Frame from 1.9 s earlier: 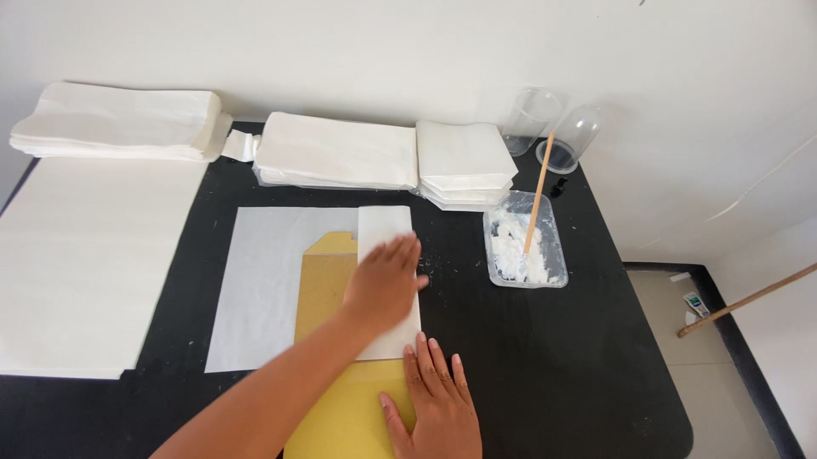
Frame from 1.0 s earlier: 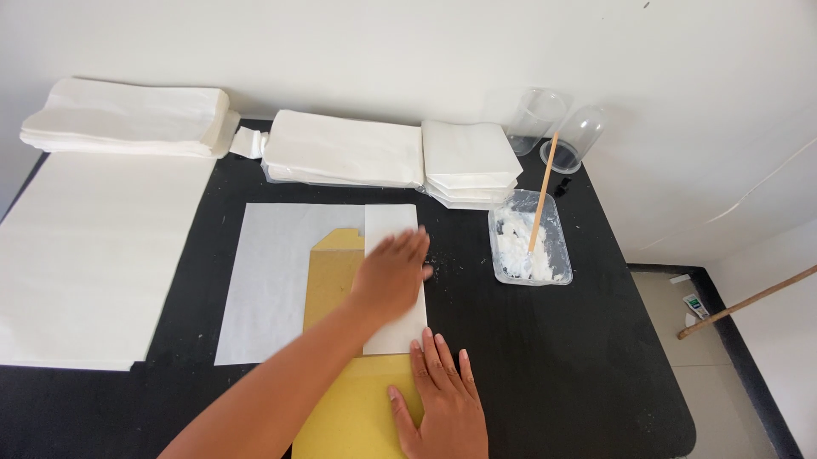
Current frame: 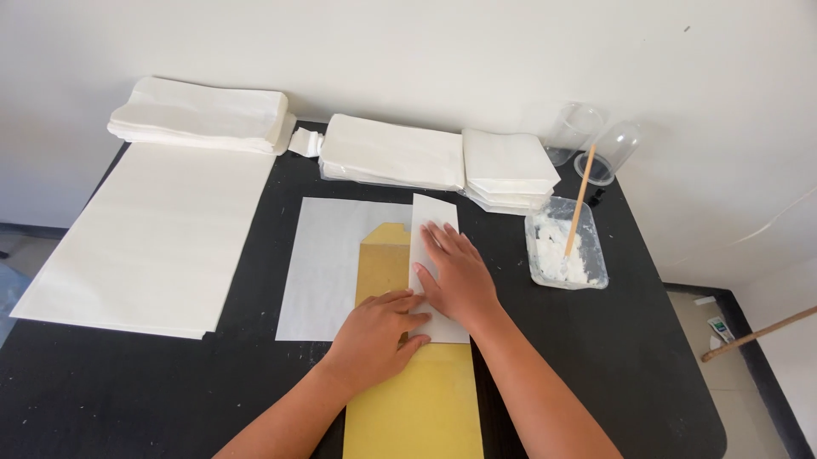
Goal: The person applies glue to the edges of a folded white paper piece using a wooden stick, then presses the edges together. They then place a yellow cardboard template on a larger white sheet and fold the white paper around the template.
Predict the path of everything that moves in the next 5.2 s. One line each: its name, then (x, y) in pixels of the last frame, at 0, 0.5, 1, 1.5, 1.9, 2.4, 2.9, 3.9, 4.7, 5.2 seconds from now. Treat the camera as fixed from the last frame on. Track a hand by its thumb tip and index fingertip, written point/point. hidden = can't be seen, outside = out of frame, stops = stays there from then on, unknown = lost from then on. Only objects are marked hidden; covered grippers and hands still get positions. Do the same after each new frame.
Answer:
white paper sheet with folded flaps: (355, 265) (353, 259) (355, 269) (355, 263) (354, 265) (357, 266) (361, 260) (405, 268) stops
left hand: (426, 338)/(429, 320) (386, 290)/(391, 287) (351, 284)/(324, 249) (355, 277)/(345, 244) (318, 264)/(273, 235) (314, 258)/(307, 270) (349, 236)/(349, 247) (404, 263)/(403, 278) (404, 260)/(402, 276) (404, 277)/(408, 278)
right hand: (419, 265)/(423, 228) (406, 258)/(410, 228) (404, 258)/(410, 226) (403, 258)/(409, 226) (404, 256)/(410, 226) (405, 257)/(410, 225) (406, 256)/(412, 223) (414, 256)/(414, 221) stops

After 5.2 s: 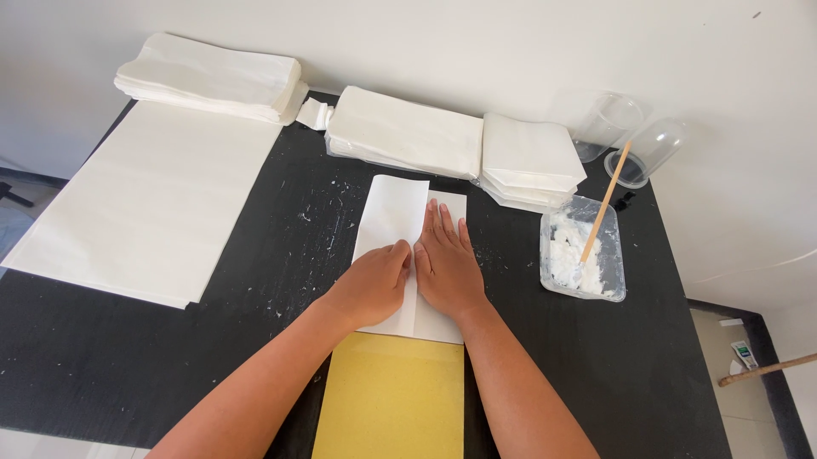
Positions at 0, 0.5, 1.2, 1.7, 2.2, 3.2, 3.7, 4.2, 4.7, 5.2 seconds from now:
white paper sheet with folded flaps: (407, 260) (409, 260) (404, 259) (407, 262) (410, 262) (465, 295) stops
yellow cardboard template: (400, 353) (400, 353) (400, 353) (400, 353) (400, 353) (454, 396) stops
left hand: (400, 270)/(405, 272) (410, 288)/(406, 249) (402, 295)/(397, 262) (410, 293)/(402, 249) (403, 288)/(405, 251) (475, 339)/(469, 273) (489, 289)/(473, 234) (479, 276)/(466, 228) (439, 295)/(425, 251) (450, 326)/(418, 263)
right hand: (417, 245)/(423, 211) (414, 246)/(428, 211) (352, 236)/(359, 212) (363, 186)/(371, 169) outside/(413, 384) (463, 421)/(484, 366) (470, 414)/(487, 379) (453, 413)/(461, 365) stops

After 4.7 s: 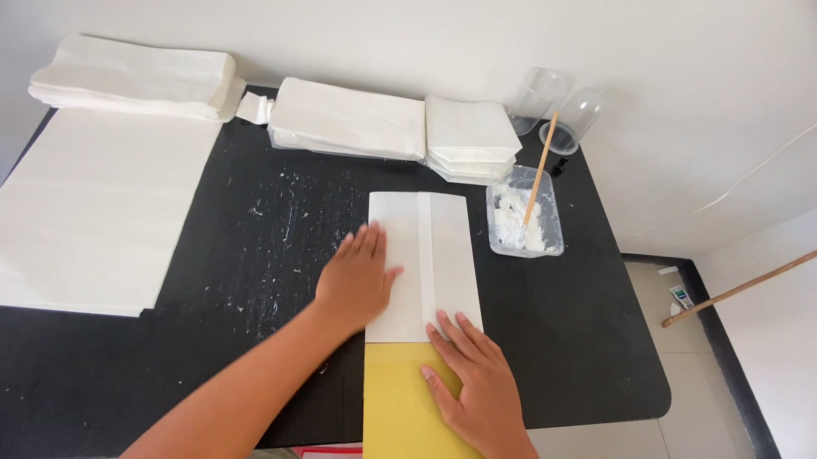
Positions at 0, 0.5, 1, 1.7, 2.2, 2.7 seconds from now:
left hand: (398, 268)/(381, 229) (411, 295)/(375, 240) (407, 298)/(383, 250) (417, 351)/(381, 301) (420, 313)/(388, 242) (388, 314)/(359, 319)

